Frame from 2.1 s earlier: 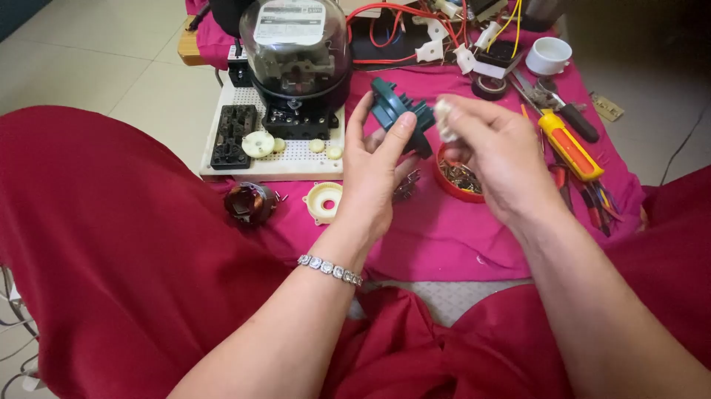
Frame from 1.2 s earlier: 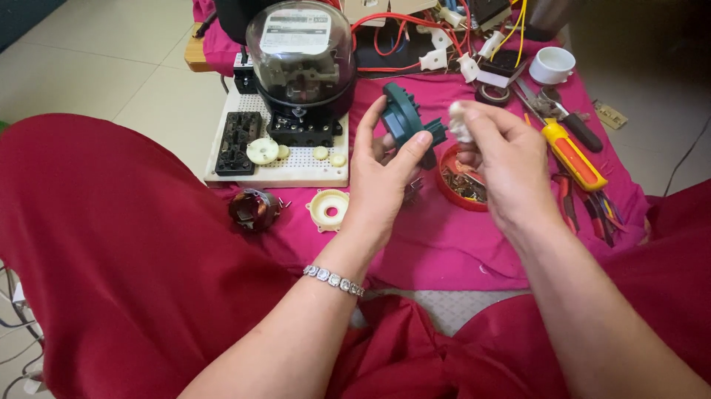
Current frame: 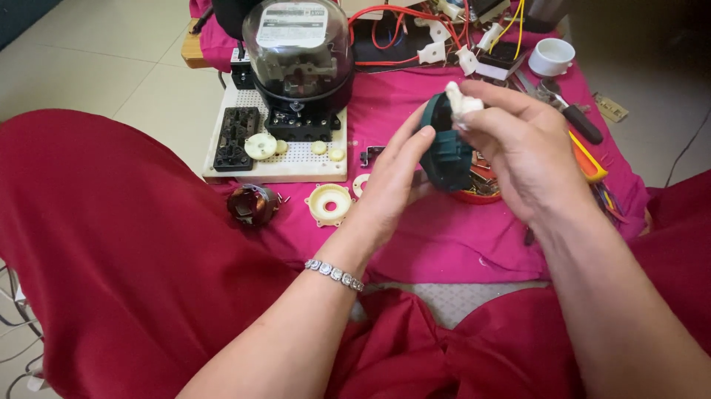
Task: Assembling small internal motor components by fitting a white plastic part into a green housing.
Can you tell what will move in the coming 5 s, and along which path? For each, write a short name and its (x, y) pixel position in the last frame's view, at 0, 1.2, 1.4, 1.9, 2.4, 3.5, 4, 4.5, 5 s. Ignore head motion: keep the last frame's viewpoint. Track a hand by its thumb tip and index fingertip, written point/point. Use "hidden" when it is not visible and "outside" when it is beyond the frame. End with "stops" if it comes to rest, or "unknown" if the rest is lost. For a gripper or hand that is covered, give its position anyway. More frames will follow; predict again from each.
round dark green plastic housing: (447, 144) (418, 129) (418, 127) (427, 134) (451, 126) (437, 154) (447, 168) (461, 160) (445, 145)
small white wad: (461, 105) (447, 113) (450, 118) (462, 104) (499, 106) (434, 119) (430, 124) (473, 113) (471, 107)
left hand: (425, 135)/(436, 105) (433, 171)/(412, 90) (430, 172)/(416, 90) (430, 181)/(436, 102) (467, 178)/(434, 81) (435, 158)/(439, 146) (447, 162)/(454, 167) (470, 170)/(464, 148) (427, 132)/(439, 134)
right hand: (474, 115)/(463, 86) (456, 129)/(452, 108) (458, 125)/(456, 102) (468, 122)/(463, 109) (499, 109)/(490, 100) (445, 128)/(437, 110) (440, 127)/(432, 114) (478, 98)/(472, 99) (479, 107)/(478, 96)

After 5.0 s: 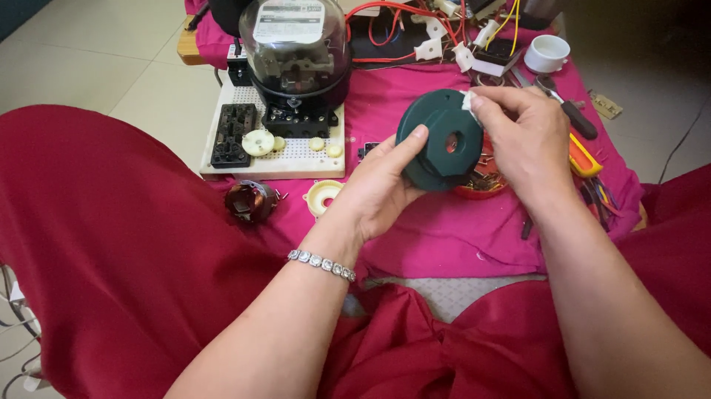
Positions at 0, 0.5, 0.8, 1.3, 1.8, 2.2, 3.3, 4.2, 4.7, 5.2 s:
round dark green plastic housing: (441, 141) (438, 140) (401, 120) (405, 122) (420, 138) (392, 123) (433, 131) (387, 125) (381, 126) (390, 120)
small white wad: (468, 102) (471, 112) (443, 112) (387, 131) (420, 116) (419, 126) (457, 112) (419, 124) (405, 133) (408, 133)
left hand: (424, 127)/(435, 129) (424, 128)/(431, 127) (376, 114)/(388, 111) (363, 132)/(397, 134) (407, 126)/(423, 128) (364, 116)/(378, 112) (428, 132)/(441, 141) (362, 116)/(377, 106) (364, 116)/(385, 110) (389, 126)/(405, 124)
right hand: (476, 102)/(475, 91) (481, 115)/(474, 102) (448, 128)/(445, 115) (385, 152)/(382, 145) (428, 118)/(423, 104) (426, 133)/(423, 122) (469, 106)/(462, 105) (419, 138)/(422, 135) (419, 135)/(415, 134) (412, 143)/(411, 131)

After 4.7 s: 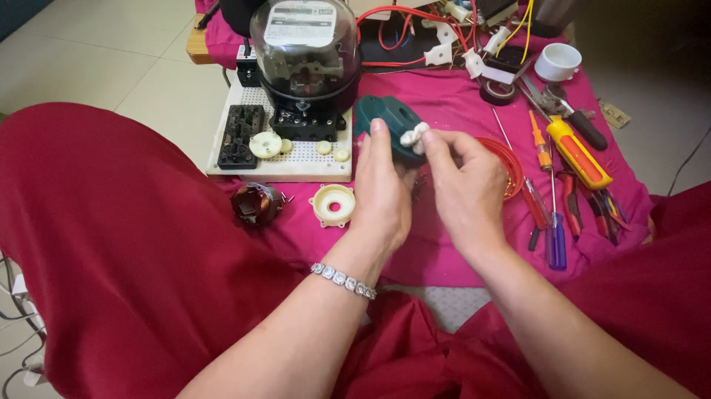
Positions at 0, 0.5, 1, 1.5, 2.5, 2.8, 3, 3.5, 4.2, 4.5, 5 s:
round dark green plastic housing: (390, 129) (400, 124) (434, 126) (447, 127) (436, 136) (425, 126) (422, 125) (434, 131) (404, 123) (427, 136) (403, 123)
small white wad: (414, 136) (418, 137) (447, 115) (467, 105) (460, 120) (449, 126) (452, 123) (458, 117) (434, 131) (438, 117) (429, 133)
left hand: (374, 118)/(394, 113) (398, 129)/(415, 127) (445, 147)/(453, 135) (457, 160)/(449, 141) (433, 141)/(443, 131) (419, 129)/(431, 120) (418, 132)/(431, 123) (431, 139)/(443, 128) (393, 121)/(409, 116) (419, 133)/(435, 130) (386, 118)/(404, 115)
right hand: (429, 139)/(424, 137) (422, 147)/(421, 135) (459, 120)/(457, 112) (472, 116)/(469, 105) (465, 122)/(463, 115) (458, 133)/(449, 117) (444, 132)/(445, 119) (465, 125)/(463, 107) (439, 146)/(435, 130) (444, 128)/(439, 113) (435, 144)/(433, 132)

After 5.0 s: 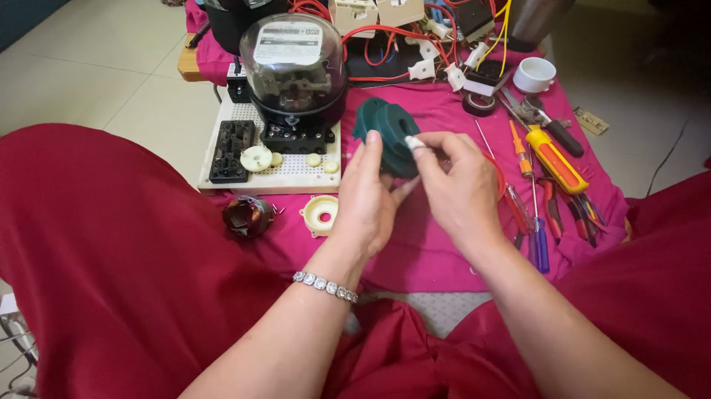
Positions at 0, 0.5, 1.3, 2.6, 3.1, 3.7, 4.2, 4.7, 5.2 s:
round dark green plastic housing: (388, 135) (418, 154) (401, 139) (438, 187) (435, 208) (430, 218) (415, 192) (403, 182) (393, 174)
small white wad: (413, 144) (427, 129) (445, 138) (444, 141) (427, 164) (422, 168) (428, 148) stops
left hand: (370, 131)/(389, 127) (417, 150)/(426, 155) (381, 131)/(391, 129) (414, 148)/(418, 152) (417, 144)/(433, 161) (405, 142)/(417, 195) (384, 120)/(404, 174) (361, 119)/(380, 160) (351, 115)/(373, 156)
right hand: (419, 155)/(416, 143) (432, 137)/(430, 130) (439, 138)/(459, 125) (444, 148)/(446, 133) (433, 173)/(427, 152) (425, 179)/(422, 165) (430, 155)/(426, 141) (427, 158)/(423, 136) (430, 152)/(424, 140)

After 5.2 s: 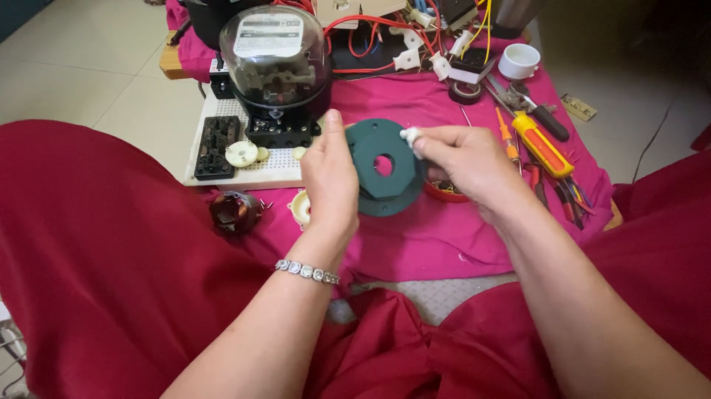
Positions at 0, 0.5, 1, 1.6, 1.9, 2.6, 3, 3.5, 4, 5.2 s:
round dark green plastic housing: (380, 167) (410, 170) (396, 159) (394, 150) (417, 151) (408, 169) (419, 170) (418, 171) (422, 185) (398, 146)
small white wad: (411, 137) (431, 125) (432, 129) (434, 124) (455, 116) (436, 126) (436, 114) (425, 120) (418, 134) (450, 102)
left hand: (335, 109)/(359, 150) (396, 126)/(390, 145) (373, 115)/(383, 136) (364, 114)/(376, 129) (392, 122)/(363, 115) (396, 131)/(394, 135) (401, 132)/(403, 141) (401, 134)/(404, 142) (413, 144)/(412, 153) (361, 114)/(371, 125)
right hand: (417, 144)/(411, 132) (429, 132)/(425, 120) (431, 144)/(427, 113) (425, 138)/(420, 119) (448, 127)/(443, 112) (431, 139)/(424, 117) (439, 124)/(436, 119) (430, 124)/(434, 117) (423, 136)/(424, 125) (455, 109)/(454, 103)

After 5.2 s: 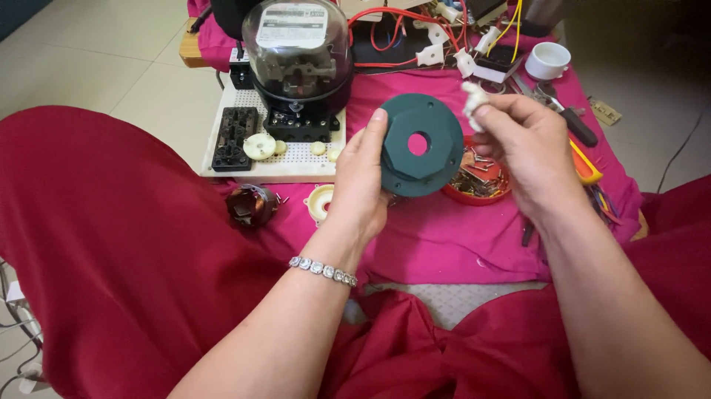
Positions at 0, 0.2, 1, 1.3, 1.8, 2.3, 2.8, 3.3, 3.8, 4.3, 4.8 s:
round dark green plastic housing: (418, 145) (422, 152) (429, 150) (435, 170) (431, 160) (402, 142) (395, 146) (393, 145) (385, 140) (401, 143) (420, 131)
small white wad: (473, 102) (455, 119) (467, 125) (454, 121) (447, 115) (440, 130) (437, 144) (403, 147) (414, 145) (441, 132) (437, 127)
left hand: (382, 111)/(391, 123) (398, 115)/(401, 124) (400, 124)/(387, 125) (409, 128)/(414, 140) (400, 119)/(405, 131) (361, 108)/(373, 123) (358, 115)/(373, 130) (359, 119)/(377, 137) (353, 113)/(370, 128) (382, 112)/(390, 124) (430, 167)/(424, 123)
right hand: (478, 109)/(478, 103) (457, 124)/(462, 127) (460, 121)/(459, 110) (454, 126)/(459, 111) (459, 127)/(454, 113) (449, 139)/(444, 126) (445, 148)/(439, 138) (411, 155)/(407, 144) (420, 148)/(419, 141) (450, 134)/(447, 127) (449, 125)/(444, 115)

